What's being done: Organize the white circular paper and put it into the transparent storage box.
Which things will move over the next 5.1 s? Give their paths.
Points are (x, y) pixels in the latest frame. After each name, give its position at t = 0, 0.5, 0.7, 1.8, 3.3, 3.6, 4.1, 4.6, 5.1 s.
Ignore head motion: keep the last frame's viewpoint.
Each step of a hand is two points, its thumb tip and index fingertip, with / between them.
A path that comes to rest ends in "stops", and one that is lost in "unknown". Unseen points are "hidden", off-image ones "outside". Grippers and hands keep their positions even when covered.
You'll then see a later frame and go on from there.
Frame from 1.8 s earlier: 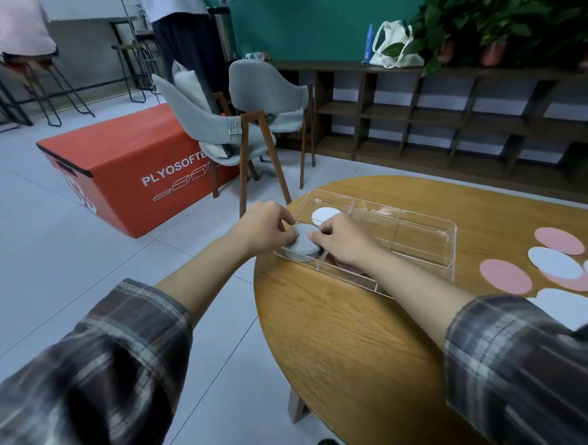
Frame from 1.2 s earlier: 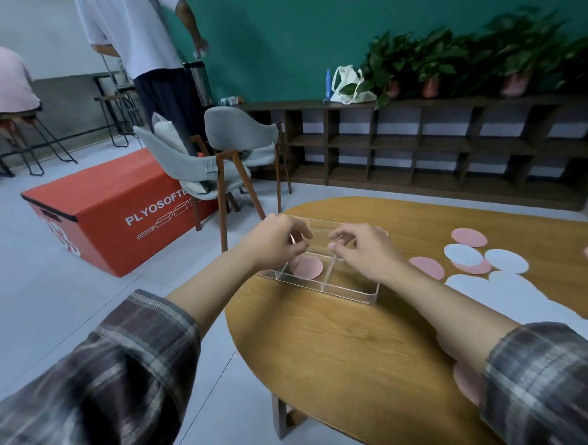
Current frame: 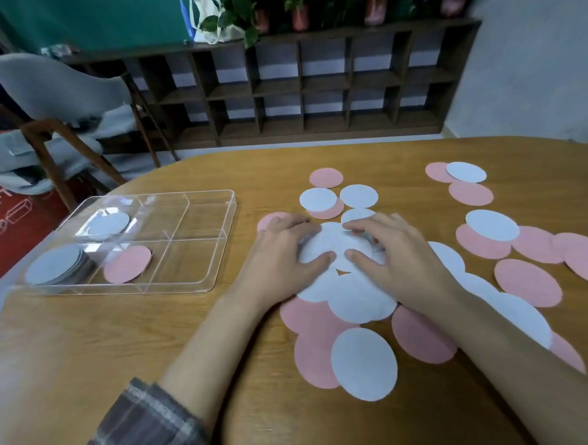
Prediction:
stack of white paper circles: (334, 244) (337, 247) (338, 247) (340, 242) (336, 245) (348, 240) (349, 241) (348, 239) (339, 241)
white paper circle: (315, 284) (300, 274) (301, 273) (300, 276) (300, 276) (292, 268) (293, 268) (305, 268) (320, 261)
left hand: (332, 252)/(321, 226) (313, 242)/(314, 216) (313, 241)/(317, 223) (320, 234)/(317, 231) (327, 238)/(315, 243) (312, 258)/(301, 243) (314, 262)/(310, 251) (315, 240)/(315, 227) (323, 230)/(315, 220)
right hand: (349, 250)/(344, 226) (348, 253)/(344, 225) (349, 251)/(349, 222) (349, 240)/(342, 237) (349, 236)/(332, 224) (364, 233)/(346, 220) (364, 234)/(348, 222) (363, 232)/(347, 218) (339, 242)/(324, 228)

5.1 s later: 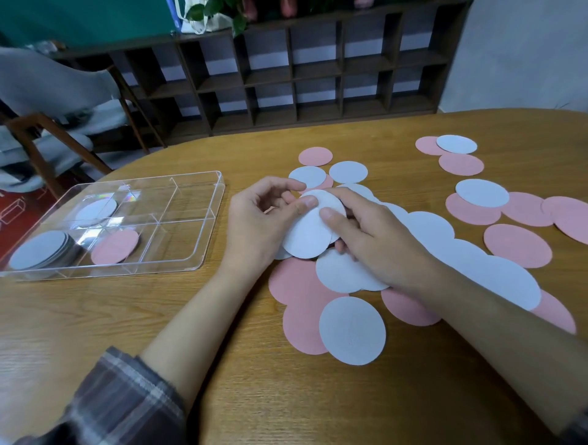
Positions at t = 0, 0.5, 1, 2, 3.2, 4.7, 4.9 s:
stack of white paper circles: (325, 211) (329, 214) (338, 210) (327, 210) (344, 204) (340, 200) (334, 206)
white paper circle: (280, 252) (280, 252) (280, 241) (325, 218) hidden hidden hidden
white paper circle: (341, 271) (341, 271) (341, 271) (341, 271) (313, 236) (336, 235) (332, 221)
left hand: (309, 202)/(301, 193) (313, 213)/(315, 199) (303, 236)/(296, 220) (317, 208)/(296, 211) (313, 216)/(306, 214) (324, 228)/(317, 219) (321, 218)/(307, 215)
right hand: (326, 212)/(310, 199) (340, 210)/(324, 192) (350, 204)/(339, 191) (339, 201)/(323, 194) (355, 200)/(341, 185) (358, 195)/(335, 184) (358, 196)/(328, 189)

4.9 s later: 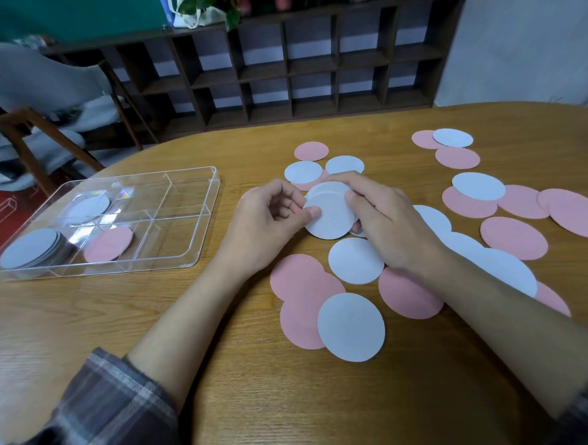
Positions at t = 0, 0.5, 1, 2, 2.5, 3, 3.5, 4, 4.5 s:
stack of white paper circles: (331, 200) (324, 210) (349, 191) (330, 207) (336, 204) (336, 204) (338, 200) (323, 204) (348, 194)
white paper circle: (356, 261) (356, 261) (353, 260) (330, 213) hidden hidden hidden hidden hidden
white paper circle: (351, 327) (351, 327) (351, 327) (351, 327) (350, 326) (342, 274) (321, 206) (321, 212) hidden
left hand: (317, 212)/(303, 209) (317, 207)/(307, 203) (352, 270)/(347, 231) (315, 207)/(298, 206) (361, 321)/(366, 284) (340, 261)/(333, 251) (308, 204)/(293, 201) (309, 206)/(305, 185) (319, 215)/(310, 185)
right hand: (355, 190)/(325, 183) (333, 209)/(315, 180) (360, 187)/(348, 172) (340, 207)/(321, 181) (350, 200)/(332, 178) (349, 199)/(330, 177) (353, 192)/(328, 174) (333, 207)/(329, 168) (359, 194)/(350, 177)

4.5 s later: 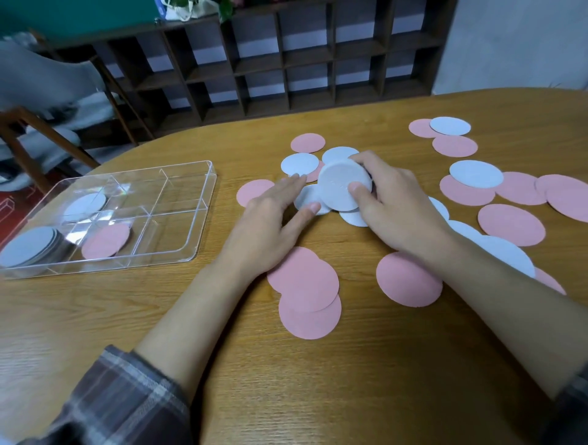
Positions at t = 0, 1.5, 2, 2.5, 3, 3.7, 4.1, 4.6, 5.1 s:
stack of white paper circles: (345, 184) (329, 186) (326, 195) (364, 187) (399, 180) (396, 181) (388, 177) (378, 187) (403, 170)
white paper circle: (311, 199) (326, 200) (326, 201) hidden hidden hidden hidden hidden hidden
white paper circle: (300, 164) (300, 164) (300, 164) (300, 164) (310, 170) (339, 180) (379, 191) (378, 192) hidden
left hand: (316, 206)/(307, 177) (301, 196)/(302, 173) (305, 199)/(309, 181) (314, 195)/(312, 178) (316, 183)/(307, 169) (321, 158)/(320, 168) (364, 187)/(361, 163) (365, 186)/(347, 183) (378, 201)/(359, 186)
right hand: (355, 184)/(346, 167) (353, 178)/(328, 152) (330, 202)/(325, 158) (372, 183)/(365, 174) (405, 175)/(400, 165) (407, 176)/(396, 164) (410, 168)/(385, 150) (395, 176)/(383, 146) (414, 170)/(405, 154)

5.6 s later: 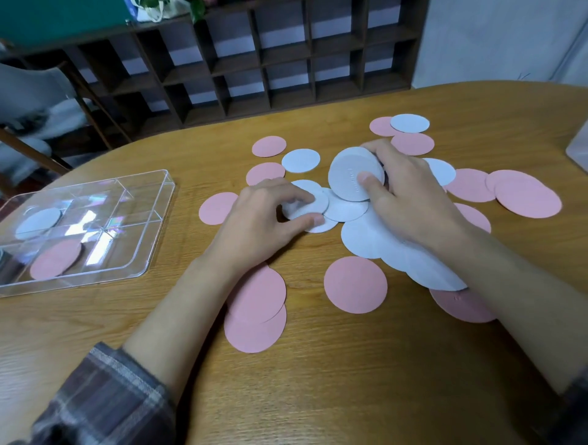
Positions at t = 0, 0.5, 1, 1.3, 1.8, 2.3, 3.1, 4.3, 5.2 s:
stack of white paper circles: (356, 173) (346, 174) (328, 191) (327, 190) (353, 173) (349, 174) (324, 187) (330, 193) (48, 239)
white paper circle: (306, 203) (313, 196) (326, 197) (328, 196) hidden hidden hidden hidden hidden
white paper circle: (306, 186) hidden hidden hidden (301, 195) (306, 189) (322, 193) hidden hidden
left hand: (321, 217)/(311, 201) (302, 182)/(300, 187) (315, 188)/(306, 180) (310, 181)/(305, 180) (305, 206)/(303, 197) (282, 168)/(285, 171) (313, 187)/(307, 161) (308, 196)/(309, 183) (8, 249)/(12, 236)
right hand: (364, 172)/(357, 156) (359, 176)/(344, 155) (339, 186)/(324, 158) (341, 190)/(328, 164) (363, 170)/(356, 152) (361, 173)/(349, 151) (326, 196)/(339, 137) (339, 195)/(334, 175) (58, 236)/(67, 211)

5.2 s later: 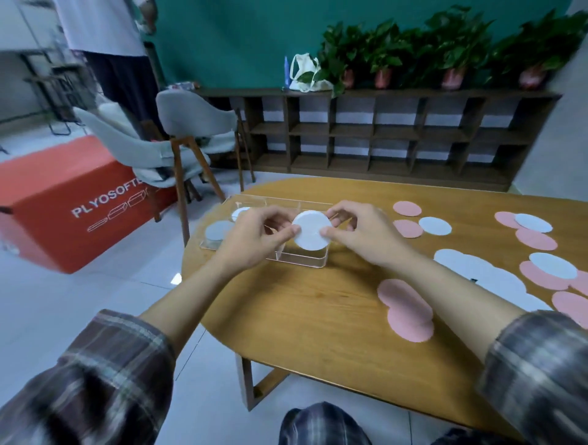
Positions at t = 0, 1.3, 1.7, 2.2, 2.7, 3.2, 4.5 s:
stack of white paper circles: (311, 230) (275, 214) stops
white paper circle: (435, 226) (435, 226) (435, 226) (435, 226) (435, 226) (440, 229) (505, 251)
left hand: (298, 230)/(299, 223) (263, 205)/(263, 203) (316, 202)/(313, 193) (444, 225)/(437, 214) (461, 242)/(453, 231) (448, 230)/(432, 225) (477, 269)/(474, 248)
right hand: (321, 231)/(325, 219) (284, 207)/(290, 199) (337, 211)/(339, 200) (477, 236)/(475, 223) (509, 263)/(506, 248) (502, 259)/(500, 245) (518, 248)/(514, 240)

